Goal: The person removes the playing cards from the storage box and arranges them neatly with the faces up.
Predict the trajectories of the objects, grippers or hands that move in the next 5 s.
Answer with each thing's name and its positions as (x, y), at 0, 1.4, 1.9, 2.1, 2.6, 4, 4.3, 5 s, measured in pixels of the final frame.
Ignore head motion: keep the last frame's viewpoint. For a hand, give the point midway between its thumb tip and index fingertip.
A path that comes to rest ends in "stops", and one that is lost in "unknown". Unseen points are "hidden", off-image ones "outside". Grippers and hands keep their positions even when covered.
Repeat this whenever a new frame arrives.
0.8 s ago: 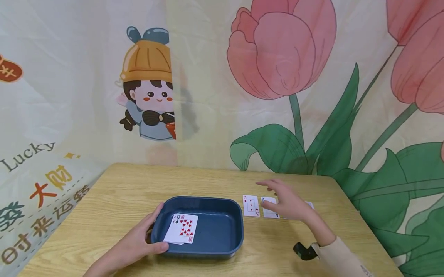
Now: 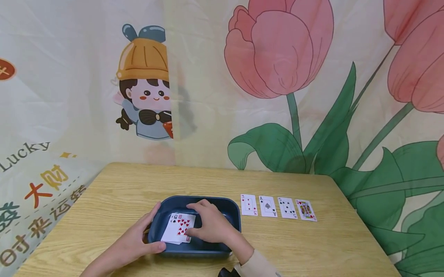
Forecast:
ten of hearts card: (184, 228) (187, 227) (188, 229) (192, 229) (197, 227) (289, 208) (307, 211) (327, 213)
right hand: (177, 217) (178, 227) (179, 228) (182, 228) (189, 225) (275, 207) (293, 209) (314, 211)

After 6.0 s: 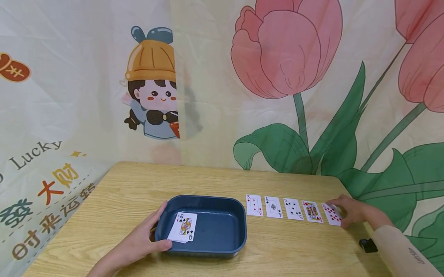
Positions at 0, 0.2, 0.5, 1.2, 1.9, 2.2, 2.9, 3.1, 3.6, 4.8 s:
queen of spades card: (186, 227) (186, 227) (186, 227) (186, 227) (186, 227) (186, 227) (186, 226) (186, 227) (191, 226) (197, 223)
right hand: (320, 212) (320, 212) (319, 212) (312, 205) (229, 195) (196, 206) (175, 221) (176, 223) (181, 224) (188, 221)

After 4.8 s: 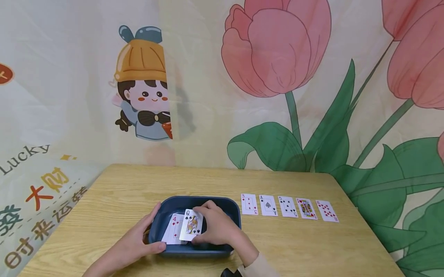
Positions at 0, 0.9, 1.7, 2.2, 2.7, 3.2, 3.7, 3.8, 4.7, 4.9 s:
queen of spades card: (191, 225) (243, 222) (255, 234) (256, 240) (253, 239) (253, 240) (250, 244) stops
right hand: (183, 223) (230, 219) (242, 231) (242, 236) (240, 237) (240, 237) (242, 228) (240, 223) (193, 214) (183, 217)

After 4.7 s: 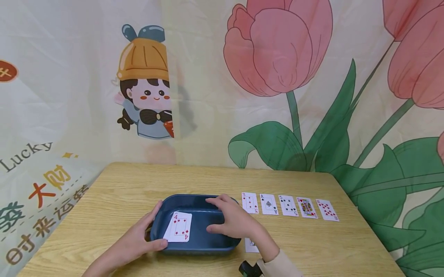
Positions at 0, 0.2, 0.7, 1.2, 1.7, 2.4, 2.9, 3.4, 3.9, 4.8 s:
four of diamonds card: (181, 227) (181, 227) (181, 227) (181, 226) (182, 227) (189, 225) (201, 219) (250, 222) (271, 230) (279, 236)
right hand: (195, 212) (185, 215) (174, 224) (175, 225) (176, 224) (183, 223) (195, 218) (240, 221) (260, 227) (268, 232)

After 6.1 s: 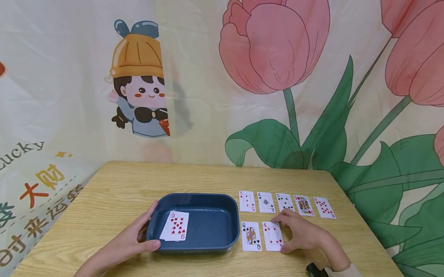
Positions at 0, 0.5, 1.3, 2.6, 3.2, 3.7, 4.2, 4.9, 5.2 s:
nine of hearts card: (178, 225) (178, 225) (178, 225) (177, 226) (180, 225) (183, 224) (194, 219) (256, 218) (279, 227)
right hand: (262, 234) (262, 234) (253, 217) (170, 221) (170, 224) (173, 223) (184, 217) (244, 218) (266, 224)

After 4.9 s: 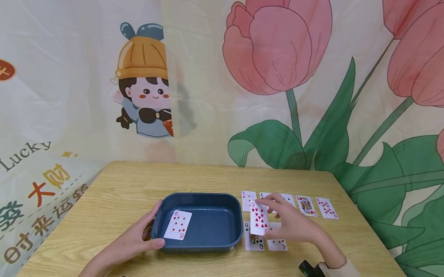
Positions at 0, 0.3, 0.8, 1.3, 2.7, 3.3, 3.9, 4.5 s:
nine of hearts card: (259, 218) (282, 226) (298, 234) (297, 236) (297, 236) (297, 237) stops
right hand: (246, 217) (268, 224) (282, 232) (282, 234) (282, 235) (282, 235) (275, 223) (229, 202)

